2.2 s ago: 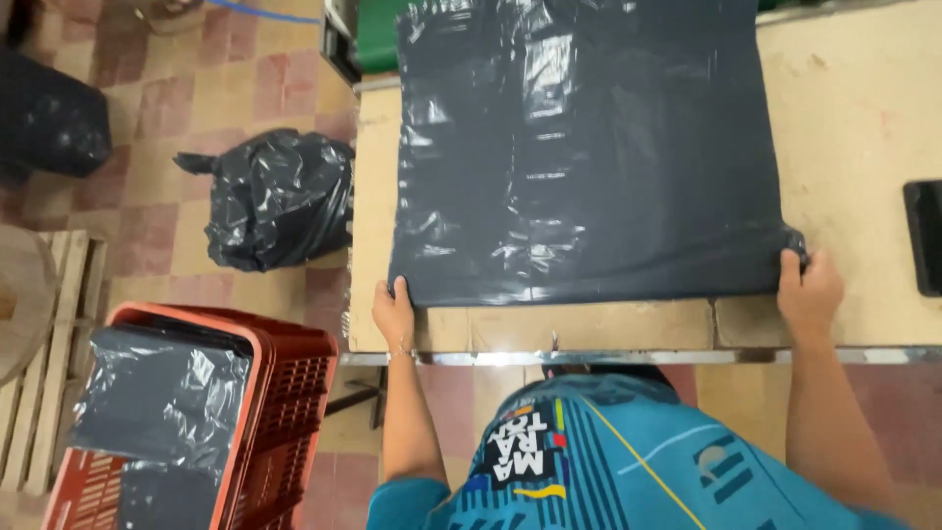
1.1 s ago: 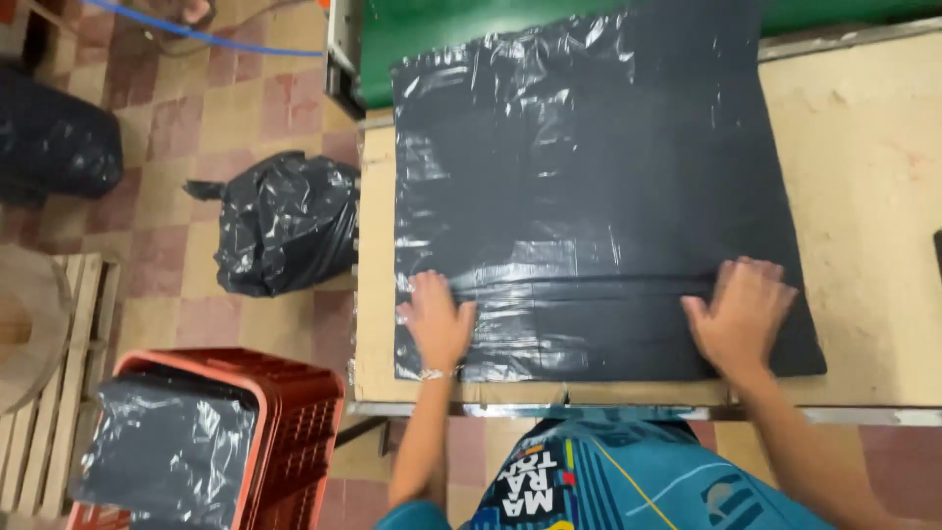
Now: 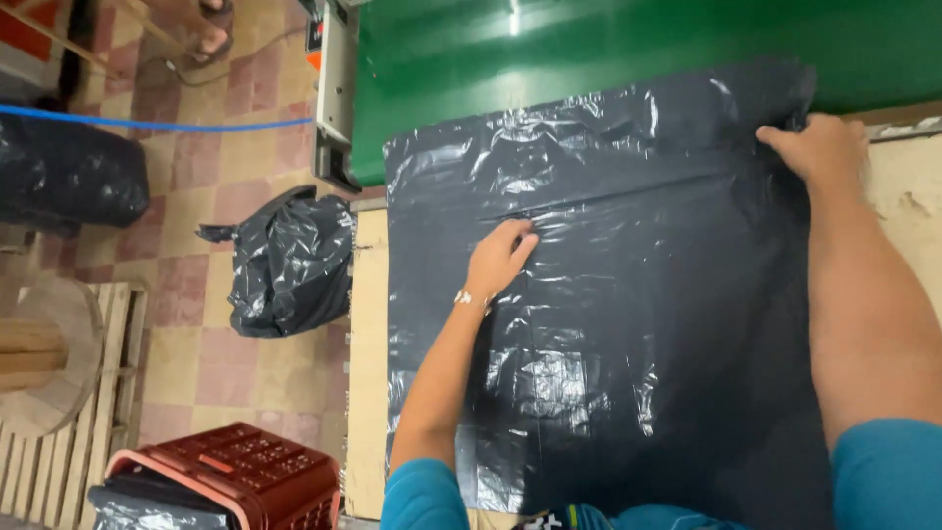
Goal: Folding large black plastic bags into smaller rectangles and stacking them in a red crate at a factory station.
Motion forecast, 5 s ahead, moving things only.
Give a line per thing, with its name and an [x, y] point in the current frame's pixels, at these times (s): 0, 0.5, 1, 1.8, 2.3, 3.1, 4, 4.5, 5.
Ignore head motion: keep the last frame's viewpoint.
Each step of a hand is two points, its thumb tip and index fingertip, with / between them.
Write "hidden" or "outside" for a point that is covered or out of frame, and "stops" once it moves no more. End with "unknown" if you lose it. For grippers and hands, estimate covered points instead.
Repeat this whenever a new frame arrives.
stack of black plastic bags: [603, 302] [621, 347] [614, 353] [612, 346] [602, 346] [602, 399] [606, 389] [594, 399] [593, 454]
left hand: [529, 235]/[527, 224] [399, 212]/[480, 216] [400, 256]/[400, 246] [424, 251]/[415, 224] [317, 288]/[328, 280] [386, 468]/[387, 461] [570, 381]/[564, 335] [438, 444]/[415, 399] outside/[476, 516]
right hand: [761, 131]/[803, 141] [819, 218]/[828, 211] [838, 203]/[796, 212] [740, 218]/[742, 183] unknown

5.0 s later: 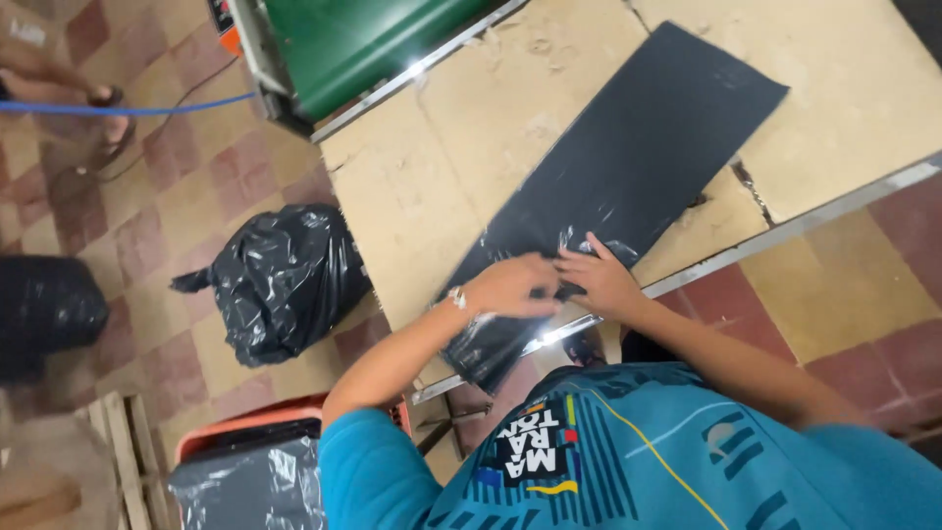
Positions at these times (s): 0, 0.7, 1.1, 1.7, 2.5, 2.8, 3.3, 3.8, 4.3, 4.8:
stack of black plastic bags: [611, 191] [668, 159] [676, 154] [689, 162] outside outside outside outside outside outside
left hand: [558, 304]/[539, 297] [565, 184]/[558, 199] [590, 164]/[563, 172] [651, 156]/[642, 135] outside outside outside outside outside outside
right hand: [562, 299]/[554, 271] [670, 239]/[666, 247] [720, 245]/[712, 255] [737, 130]/[746, 135] outside outside outside outside outside outside

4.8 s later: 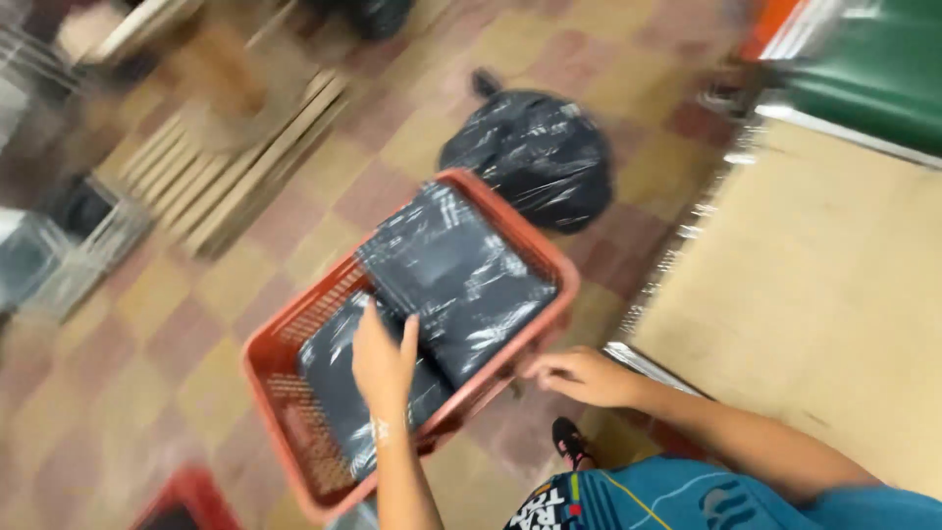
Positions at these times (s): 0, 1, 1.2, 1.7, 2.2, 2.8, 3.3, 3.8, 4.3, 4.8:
left hand: [417, 322]/[375, 304] outside outside [879, 341]/[872, 338] [859, 328]/[850, 336] outside outside outside outside outside
right hand: [544, 383]/[528, 380] outside outside outside outside outside outside outside outside outside

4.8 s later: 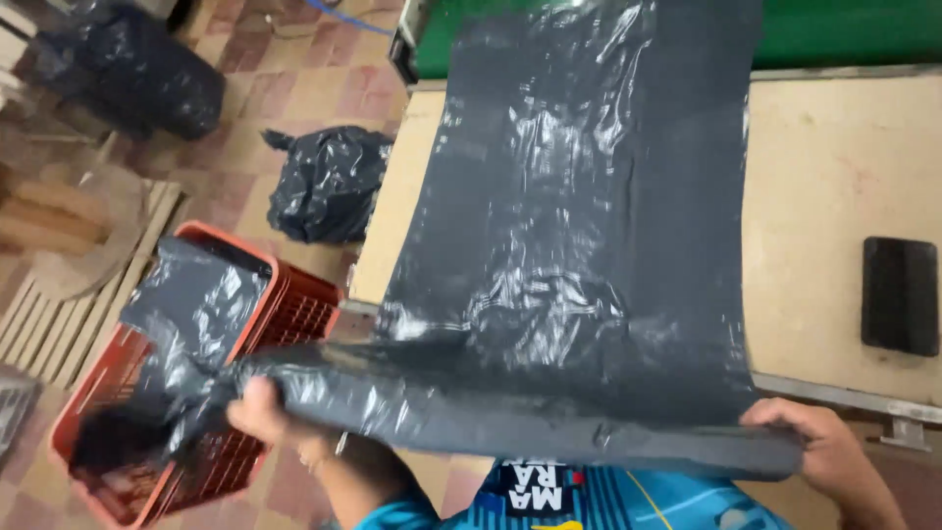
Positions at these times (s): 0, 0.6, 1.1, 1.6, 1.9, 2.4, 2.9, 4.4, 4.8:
stack of black plastic bags: [567, 258] [578, 166] [573, 162] [559, 157] [560, 166] [560, 183] [571, 179] [581, 177] [578, 201]
left hand: [280, 375]/[273, 388] [446, 225]/[422, 222] [426, 249]/[417, 259] [412, 253]/[406, 265] [408, 256]/[404, 267] [520, 318]/[520, 291] [532, 246]/[528, 209] [433, 132]/[435, 134] [439, 153]/[437, 144]
right hand: [758, 441]/[749, 432] [724, 234]/[737, 234] [735, 292]/[754, 276] [733, 280]/[779, 269] [731, 294]/[763, 271] [553, 324]/[557, 293] [563, 252]/[572, 215] [733, 181]/[719, 183] [756, 201]/[728, 189]

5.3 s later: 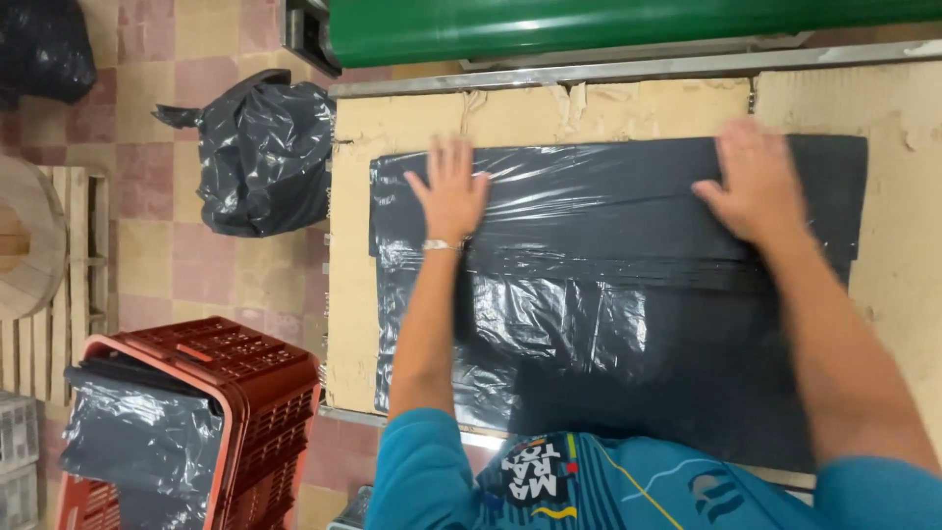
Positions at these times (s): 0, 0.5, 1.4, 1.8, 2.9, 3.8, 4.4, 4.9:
stack of black plastic bags: [615, 294] [616, 271] [618, 333] [630, 324] [631, 322] [698, 345] [700, 349] [600, 454]
left hand: [485, 171]/[465, 135] [348, 158]/[346, 153] [430, 384]/[419, 362] [525, 393]/[498, 344] [464, 374]/[468, 369] [577, 325]/[566, 329] [707, 284]/[681, 243] [519, 523]/[494, 470]
right hand: [697, 184]/[720, 136] [864, 109]/[877, 103] [790, 410]/[776, 387] [634, 374]/[661, 329] [531, 399]/[532, 358] [666, 419]/[660, 416] [757, 428]/[770, 410] [676, 400]/[692, 357]

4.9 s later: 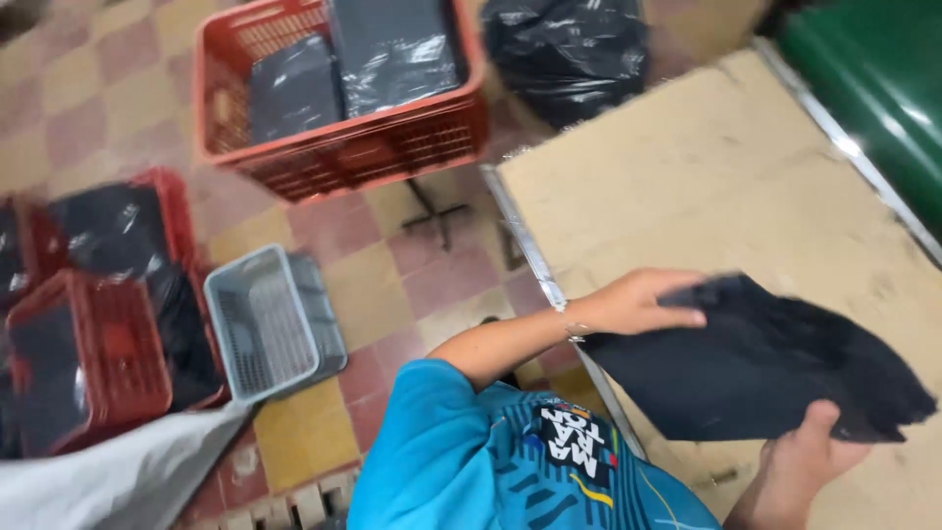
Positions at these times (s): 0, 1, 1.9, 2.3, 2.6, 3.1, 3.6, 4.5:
stack of black plastic bags: [758, 365] [264, 71] [270, 84] [276, 89] [276, 89] [276, 89] hidden hidden
left hand: [695, 325]/[720, 286] [217, 40]/[219, 51] [298, 46]/[256, 37] [265, 15]/[245, 8] [413, 201]/[417, 188] [546, 422]/[566, 398] [609, 374]/[628, 361] [679, 259]/[675, 258]
right hand: [818, 404]/[863, 396] [308, 96]/[308, 54] [284, 148]/[288, 149] [350, 133]/[340, 116] [505, 275]/[506, 259] [660, 463]/[666, 448] [746, 469]/[778, 475] unknown

